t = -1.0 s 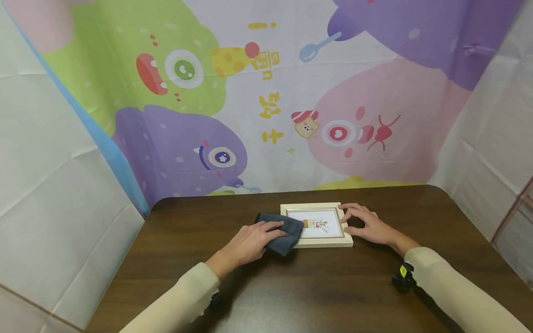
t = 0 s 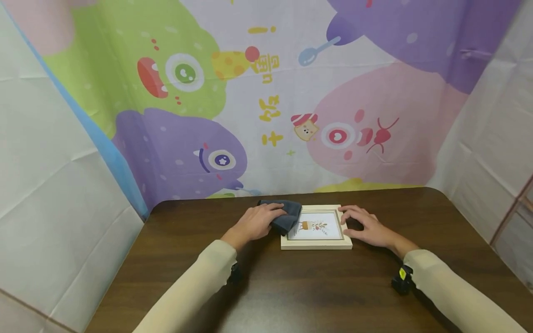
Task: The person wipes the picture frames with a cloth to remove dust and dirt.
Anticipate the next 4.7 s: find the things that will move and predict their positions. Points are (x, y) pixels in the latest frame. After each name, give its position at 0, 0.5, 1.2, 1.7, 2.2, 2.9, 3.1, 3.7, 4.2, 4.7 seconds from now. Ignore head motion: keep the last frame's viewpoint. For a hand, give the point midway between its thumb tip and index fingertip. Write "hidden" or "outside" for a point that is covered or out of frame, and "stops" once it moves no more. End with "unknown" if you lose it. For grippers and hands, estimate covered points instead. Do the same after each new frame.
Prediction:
dark gray cloth: (280, 216) (280, 217) (280, 226) (281, 234) (281, 234) (280, 223) (280, 220) (276, 212) (266, 211) (265, 216)
left hand: (277, 216) (277, 219) (277, 229) (277, 237) (277, 237) (278, 224) (278, 222) (269, 211) (259, 210) (267, 219)

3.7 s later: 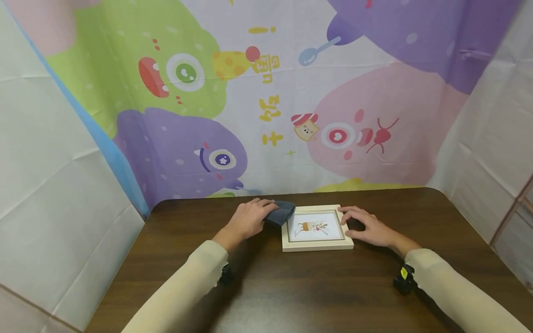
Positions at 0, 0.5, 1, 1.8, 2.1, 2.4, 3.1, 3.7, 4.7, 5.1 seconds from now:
dark gray cloth: (276, 212) (266, 210) (266, 215) (266, 216) (266, 217) (265, 223) (265, 239) (265, 244) (265, 230) (266, 222)
left hand: (269, 211) (259, 210) (267, 219) (269, 222) (268, 224) (268, 229) (267, 247) (266, 250) (268, 235) (268, 226)

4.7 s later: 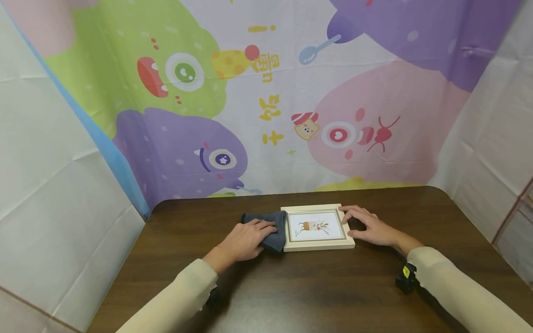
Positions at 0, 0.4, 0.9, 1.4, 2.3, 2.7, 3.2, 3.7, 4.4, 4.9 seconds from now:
dark gray cloth: (266, 229) (266, 222) (266, 216) (265, 216) (265, 230) (265, 243) (266, 246) (266, 240) (265, 225) (265, 221)
left hand: (268, 235) (269, 225) (269, 219) (268, 221) (267, 236) (266, 249) (266, 250) (267, 244) (268, 229) (267, 224)

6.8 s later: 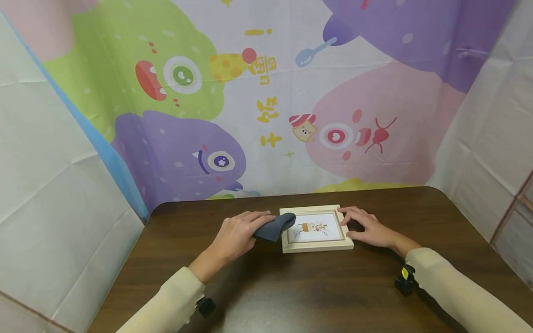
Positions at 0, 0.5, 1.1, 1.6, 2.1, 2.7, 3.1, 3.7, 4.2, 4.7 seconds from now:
dark gray cloth: (273, 227) (280, 242) (282, 253) (283, 254) (284, 255) (291, 254) (301, 254) (317, 254) (334, 254) (333, 254)
left hand: (262, 221) (270, 235) (276, 254) (277, 256) (279, 257) (290, 257) (301, 258) (321, 259) (337, 260) (336, 260)

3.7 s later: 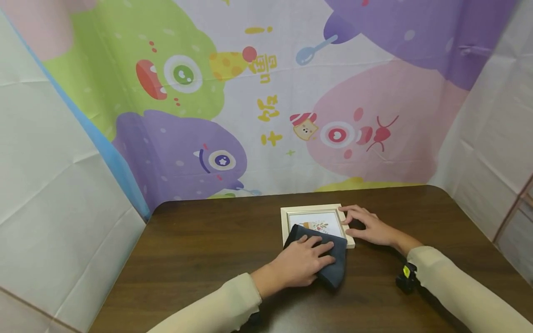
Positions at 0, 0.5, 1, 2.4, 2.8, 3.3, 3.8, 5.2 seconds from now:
dark gray cloth: (318, 253) (335, 253) (334, 253) (297, 256) (299, 256) (311, 255) (326, 255) (318, 255)
left hand: (321, 259) (338, 260) (337, 260) (297, 259) (300, 259) (312, 260) (328, 260) (320, 261)

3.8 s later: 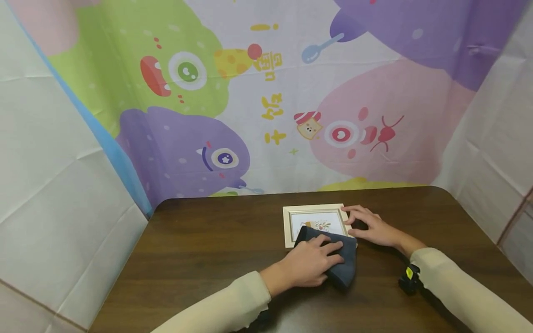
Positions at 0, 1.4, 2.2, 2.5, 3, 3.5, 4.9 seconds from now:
dark gray cloth: (328, 254) (320, 255) (303, 254) (303, 259) (303, 267) (302, 270) (326, 268)
left hand: (330, 260) (322, 260) (302, 257) (301, 262) (301, 272) (305, 280) (330, 278)

